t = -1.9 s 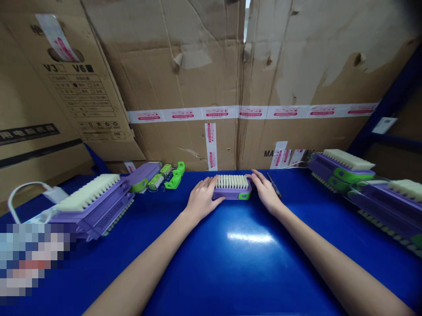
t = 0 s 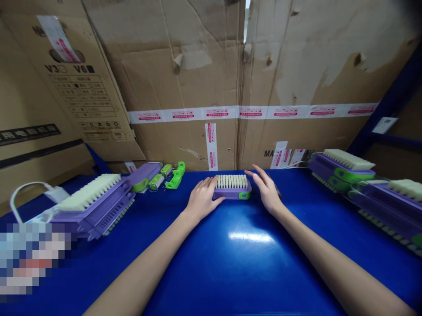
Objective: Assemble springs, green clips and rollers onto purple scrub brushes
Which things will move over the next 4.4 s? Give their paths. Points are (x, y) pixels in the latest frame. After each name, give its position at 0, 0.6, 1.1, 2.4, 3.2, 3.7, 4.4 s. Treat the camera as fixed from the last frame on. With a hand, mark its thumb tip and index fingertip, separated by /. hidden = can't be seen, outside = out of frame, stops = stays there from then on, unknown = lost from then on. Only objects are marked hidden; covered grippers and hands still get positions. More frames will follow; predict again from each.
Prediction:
left hand: (223, 197)/(218, 177) (223, 197)/(218, 177) (224, 197)/(216, 177) (220, 198)/(212, 174) (214, 182)/(207, 173) (217, 183)/(208, 173) (215, 178)/(205, 169)
right hand: (252, 174)/(250, 165) (253, 174)/(251, 169) (251, 175)/(249, 166) (237, 193)/(237, 170) (240, 185)/(249, 167) (243, 178)/(249, 169) (230, 192)/(239, 173)

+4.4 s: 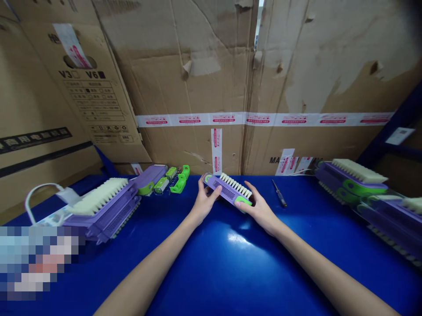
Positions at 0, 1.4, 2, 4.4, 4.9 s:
purple scrub brush with green clip and roller: (229, 190) (153, 161) (151, 167) (144, 165) (144, 165)
left hand: (220, 186)/(210, 175) (167, 154)/(155, 145) (163, 160)/(152, 157) (152, 151)/(135, 149) unknown
right hand: (236, 201)/(244, 181) (234, 202)/(240, 183) (233, 203)/(239, 184) stops

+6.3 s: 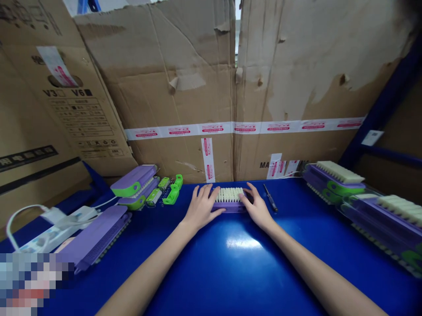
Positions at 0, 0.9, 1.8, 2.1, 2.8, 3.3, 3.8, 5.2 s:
left hand: (224, 209)/(220, 188) (220, 206)/(216, 189) (218, 207)/(220, 193) (219, 207)/(219, 193) (219, 207)/(217, 192) (221, 208)/(217, 193) (221, 207)/(212, 193) (214, 203)/(209, 190)
right hand: (241, 193)/(246, 182) (240, 195)/(246, 182) (235, 203)/(236, 186) (234, 204)/(235, 186) (234, 205)/(234, 187) (234, 206)/(234, 186) (230, 210)/(229, 189) (242, 202)/(242, 183)

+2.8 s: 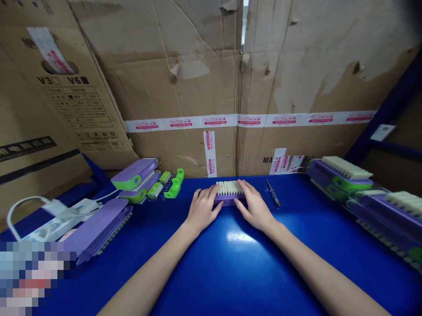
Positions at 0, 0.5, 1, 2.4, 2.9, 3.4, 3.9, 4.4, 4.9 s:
purple scrub brush with white bristles: (228, 193) (228, 193) (224, 193) (227, 188) stops
green plastic clip: (171, 190) (171, 190) (171, 190) (171, 190) (171, 190) (187, 186) (205, 186) (229, 203) (249, 189)
left hand: (221, 202)/(219, 187) (222, 202)/(219, 187) (223, 201)/(213, 187) (216, 197)/(211, 185) (200, 190)/(189, 187) (186, 197)/(194, 188) (207, 193)/(214, 188) (229, 201)/(222, 193) (220, 203)/(218, 186)
right hand: (237, 199)/(237, 181) (236, 200)/(236, 181) (232, 205)/(231, 183) (244, 197)/(244, 177) (243, 197)/(243, 179) (243, 198)/(242, 179) (239, 198)/(237, 180) (226, 207)/(229, 185) (247, 187)/(257, 177)

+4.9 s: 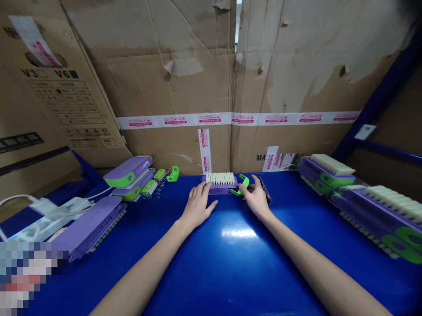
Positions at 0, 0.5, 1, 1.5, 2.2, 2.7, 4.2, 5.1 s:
purple scrub brush with white bristles: (220, 183) (219, 184) (213, 187) (212, 190) (216, 189) stops
green plastic clip: (241, 185) (238, 185) (236, 187) (233, 188) (234, 190) (235, 190) (232, 188) (232, 188)
left hand: (215, 200)/(213, 183) (213, 197)/(211, 182) (211, 195)/(202, 179) (206, 201)/(202, 179) (231, 204)/(221, 176) (229, 205)/(225, 177) (223, 196)/(222, 177) (223, 196)/(223, 178)
right hand: (240, 183)/(250, 174) (238, 184)/(245, 175) (236, 186)/(241, 177) (233, 188)/(237, 179) (234, 187)/(238, 178) (233, 188)/(236, 178) (231, 194)/(236, 176) (231, 195)/(236, 176)

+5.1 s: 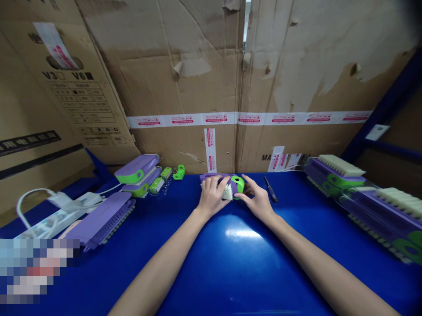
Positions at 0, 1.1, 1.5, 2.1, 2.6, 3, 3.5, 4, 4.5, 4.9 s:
left hand: (228, 194)/(228, 177) (230, 193)/(229, 178) (233, 195)/(230, 178) (231, 195)/(230, 179) (239, 199)/(235, 181) (233, 193)/(225, 173) (234, 197)/(227, 174) (229, 191)/(227, 174) stops
right hand: (236, 193)/(241, 175) (242, 187)/(243, 173) (243, 187)/(244, 173) (242, 185)/(246, 172) (240, 184)/(244, 171) (247, 180)/(252, 168) (241, 187)/(247, 171) stops

